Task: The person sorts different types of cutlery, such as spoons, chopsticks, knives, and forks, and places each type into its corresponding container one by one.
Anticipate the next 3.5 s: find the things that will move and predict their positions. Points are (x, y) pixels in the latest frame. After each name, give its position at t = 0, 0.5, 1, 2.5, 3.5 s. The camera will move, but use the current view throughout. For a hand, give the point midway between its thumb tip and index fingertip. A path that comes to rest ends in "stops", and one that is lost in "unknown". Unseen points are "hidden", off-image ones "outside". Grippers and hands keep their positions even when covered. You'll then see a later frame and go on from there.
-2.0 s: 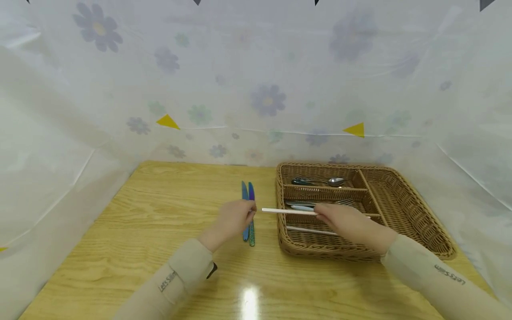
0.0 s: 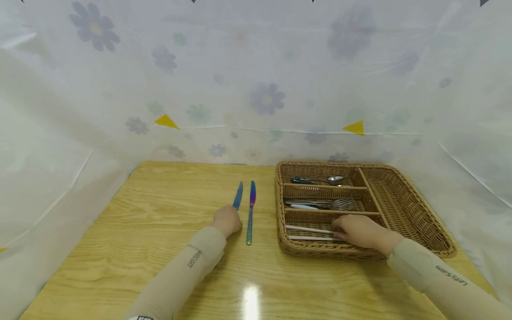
blue table knife: (235, 208) (236, 206) (233, 196) (289, 210) (311, 197)
left hand: (237, 225) (233, 217) (225, 206) (266, 216) (263, 224)
right hand: (336, 237) (336, 236) (334, 230) (284, 214) (315, 198)

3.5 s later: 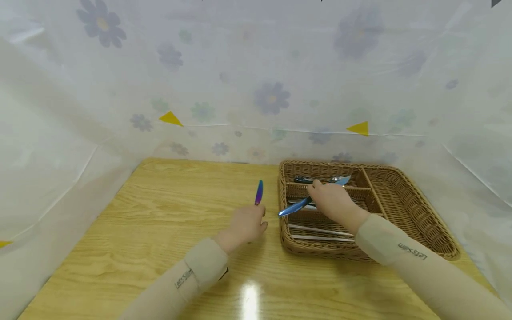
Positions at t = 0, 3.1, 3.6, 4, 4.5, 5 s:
iridescent purple table knife: (257, 208) (255, 210) (251, 206) (249, 204) (244, 195) hidden
left hand: (266, 222) (250, 229) (248, 227) (241, 211) (235, 206) unknown

